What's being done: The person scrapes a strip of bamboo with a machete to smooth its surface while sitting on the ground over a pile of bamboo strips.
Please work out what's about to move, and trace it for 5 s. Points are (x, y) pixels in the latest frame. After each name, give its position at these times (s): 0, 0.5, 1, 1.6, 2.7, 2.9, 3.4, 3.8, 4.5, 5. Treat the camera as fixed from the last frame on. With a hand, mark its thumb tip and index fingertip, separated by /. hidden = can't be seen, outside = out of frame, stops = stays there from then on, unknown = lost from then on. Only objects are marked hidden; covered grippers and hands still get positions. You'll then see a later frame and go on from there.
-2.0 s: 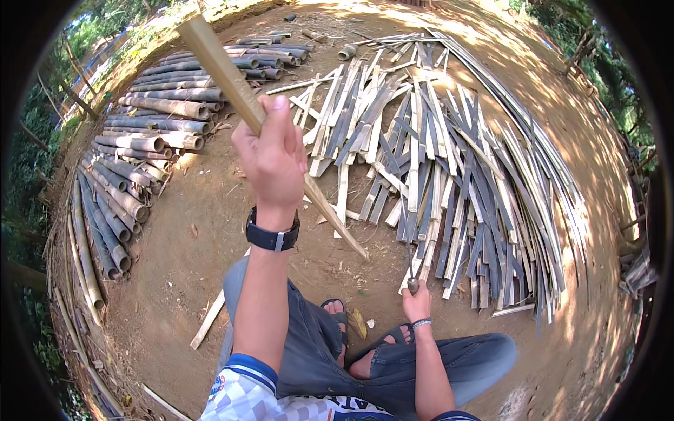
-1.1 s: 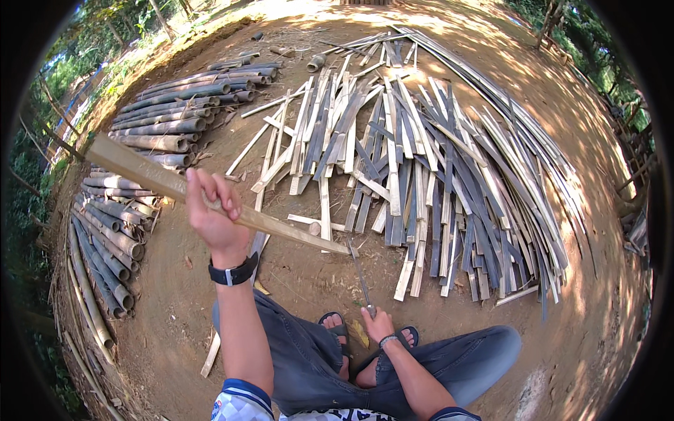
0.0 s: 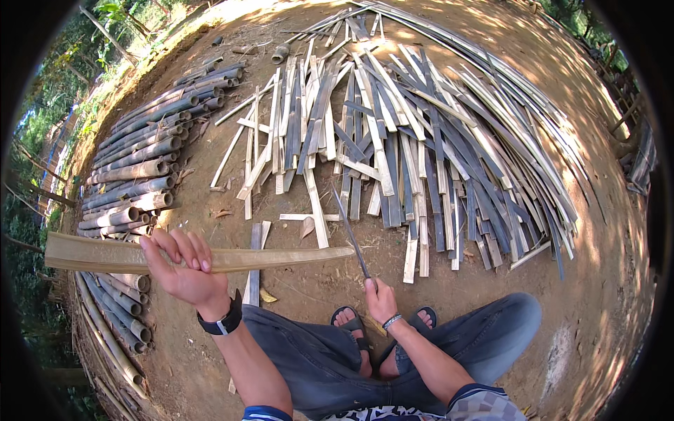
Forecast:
long pale bamboo strip: (219, 260) (220, 263) (225, 261) (232, 258) (235, 261) (236, 262) (233, 262) (234, 261) (240, 257) (215, 260)
machete: (356, 247) (353, 244) (357, 230) (366, 253) (364, 250) (372, 231) (376, 233) (362, 226) (369, 267) (367, 249)
right hand: (367, 281)/(370, 287) (364, 282)/(367, 289) (366, 277)/(364, 283) (374, 285)/(375, 294) (374, 282)/(378, 297) (375, 274)/(373, 288) (380, 275)/(373, 292) (373, 272)/(369, 287) (377, 286)/(381, 302) (367, 289)/(376, 297)

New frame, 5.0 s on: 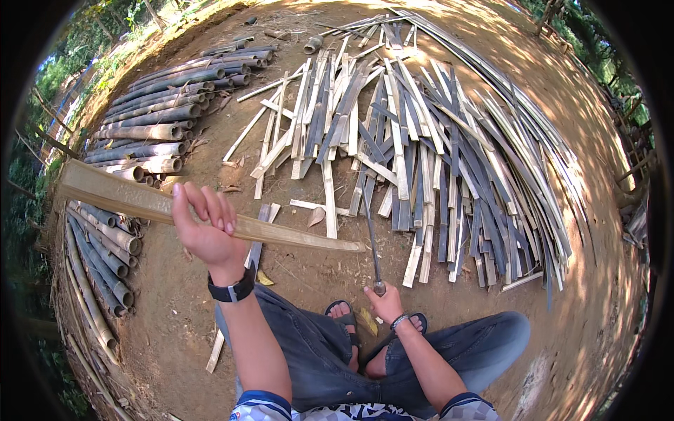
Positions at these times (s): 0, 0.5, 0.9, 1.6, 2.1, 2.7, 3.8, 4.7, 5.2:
long pale bamboo strip: (242, 227) (236, 228) (241, 223) (240, 222) (272, 251) (450, 325) (461, 316) (382, 189) (434, 285)
machete: (374, 247) (347, 257) (359, 258) (358, 261) (355, 244) (494, 310) (408, 331) (513, 265) (520, 268)
left hand: (171, 188)/(199, 217) (156, 192)/(179, 215) (156, 185)/(178, 207) (160, 185)/(183, 207) (117, 272)/(167, 285) (322, 310)/(362, 330) (360, 355)/(362, 332) (255, 311)/(259, 279) (314, 341)/(321, 317)
right hand: (368, 287)/(375, 295) (359, 287)/(361, 300) (362, 285)/(363, 299) (364, 286)/(367, 301) (379, 302)/(385, 305) (482, 361)/(481, 368) (437, 387)/(456, 384) (475, 337)/(482, 340) (467, 347)/(473, 351)

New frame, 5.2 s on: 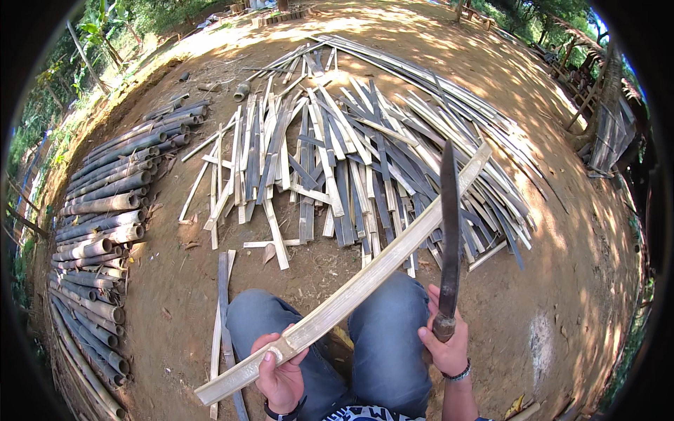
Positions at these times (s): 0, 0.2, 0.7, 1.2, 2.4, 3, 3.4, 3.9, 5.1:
long pale bamboo strip: (363, 282) (375, 299) (410, 305) (415, 302) (416, 304) (413, 309) (426, 303) stops
machete: (451, 242) (480, 250) (378, 315) (393, 306) (377, 324) (413, 292) (407, 307) (406, 315) (447, 263)
left hand: (265, 352)/(269, 331) (285, 362)/(289, 341) (329, 367)/(329, 346) (323, 364)/(326, 343) (330, 366)/(333, 344) (343, 372)/(346, 352) (352, 377)/(356, 361) (355, 378)/(365, 369) (346, 371)/(347, 350)
right hand: (420, 331)/(430, 333) (438, 344)/(451, 346) (412, 361)/(435, 357) (424, 352)/(447, 353) (422, 361)/(443, 360) (433, 347)/(453, 350) (436, 358)/(456, 359) (444, 360)/(466, 361) (455, 317)/(467, 324)

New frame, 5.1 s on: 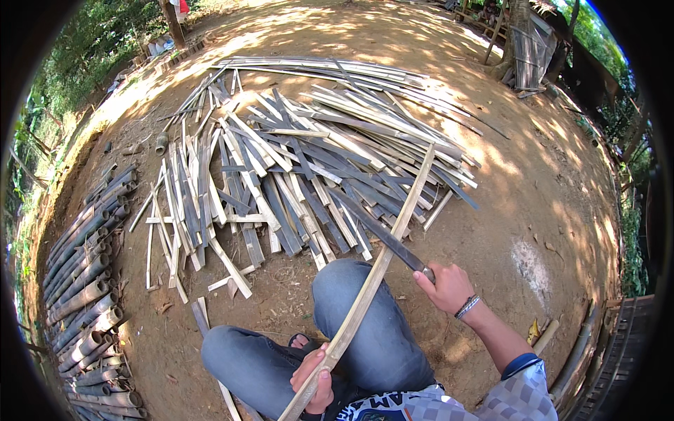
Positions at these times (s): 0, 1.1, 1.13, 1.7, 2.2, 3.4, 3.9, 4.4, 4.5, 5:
machete: (384, 236) (370, 264) (378, 249) (360, 281) (371, 259) (379, 247) (383, 251) (390, 229) (391, 238) (401, 222)
right hand: (412, 283)/(431, 284) (410, 299)/(430, 297) (413, 288)/(432, 290) (406, 307)/(424, 308) (411, 297)/(429, 298) (417, 280)/(435, 284) (423, 275)/(440, 282) (424, 263)/(439, 271) (423, 271)/(438, 278) (430, 259)/(445, 267)

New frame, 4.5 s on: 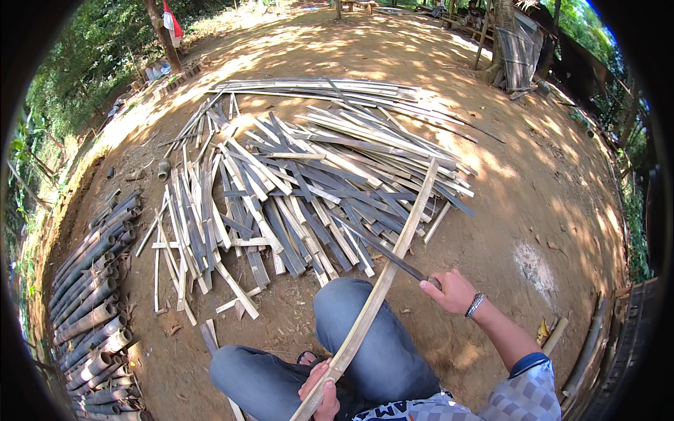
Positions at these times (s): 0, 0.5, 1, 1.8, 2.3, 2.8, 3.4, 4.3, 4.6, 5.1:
long pale bamboo strip: (380, 288) (382, 290) (382, 291) (385, 291) (386, 292) (387, 289) (376, 290) (346, 326) (232, 252) (323, 289)
machete: (389, 254) (398, 237) (395, 249) (415, 221) (427, 214) (441, 204) (369, 275) (378, 224) (453, 235) (406, 223)
left hand: (332, 382)/(323, 364) (332, 381)/(324, 364) (331, 381)/(324, 364) (334, 381)/(327, 363) (334, 381)/(325, 363) (334, 379)/(328, 363) (281, 398)/(283, 379) outside/(259, 412) outside/(225, 412) outside/(252, 409)
right hand: (421, 283)/(438, 289) (428, 271)/(444, 277) (430, 270)/(447, 277) (441, 247)/(454, 256) (450, 239)/(461, 247) (456, 228)/(467, 237) (406, 317)/(422, 314) (385, 307)/(399, 305) (421, 312)/(433, 311) (390, 310)/(405, 305)

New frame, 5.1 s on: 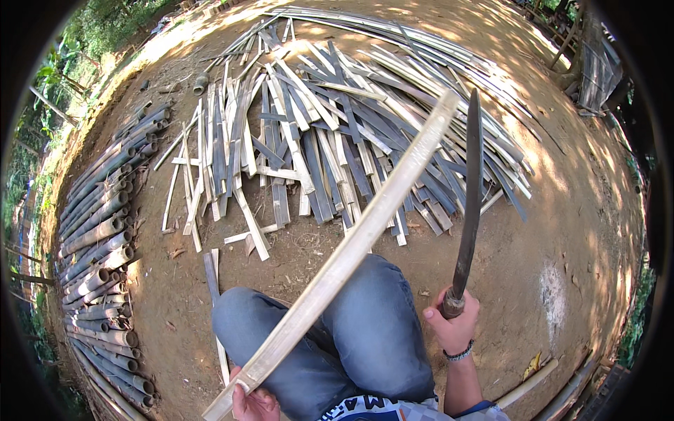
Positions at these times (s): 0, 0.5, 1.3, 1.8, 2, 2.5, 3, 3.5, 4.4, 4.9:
long pale bamboo strip: (350, 253) (375, 308) (393, 276) (398, 262) (398, 264) (400, 261) (401, 258) (408, 247) (405, 249) (408, 243)
machete: (472, 210) (451, 208) (405, 223) (366, 292) (363, 310) (387, 266) (379, 286) (393, 258) (410, 226) (394, 257)
left hand: (227, 389)/(237, 372) (245, 398)/(257, 384) (345, 366)/(323, 358) stops
right hand: (423, 308)/(439, 305) (408, 288)/(420, 296) (402, 304)/(421, 300) (414, 334)/(443, 327) (417, 344)/(446, 333) (430, 319)/(456, 313) (433, 318)/(459, 309) (441, 307)/(463, 298) (454, 280)/(475, 275) (448, 293)/(471, 284)

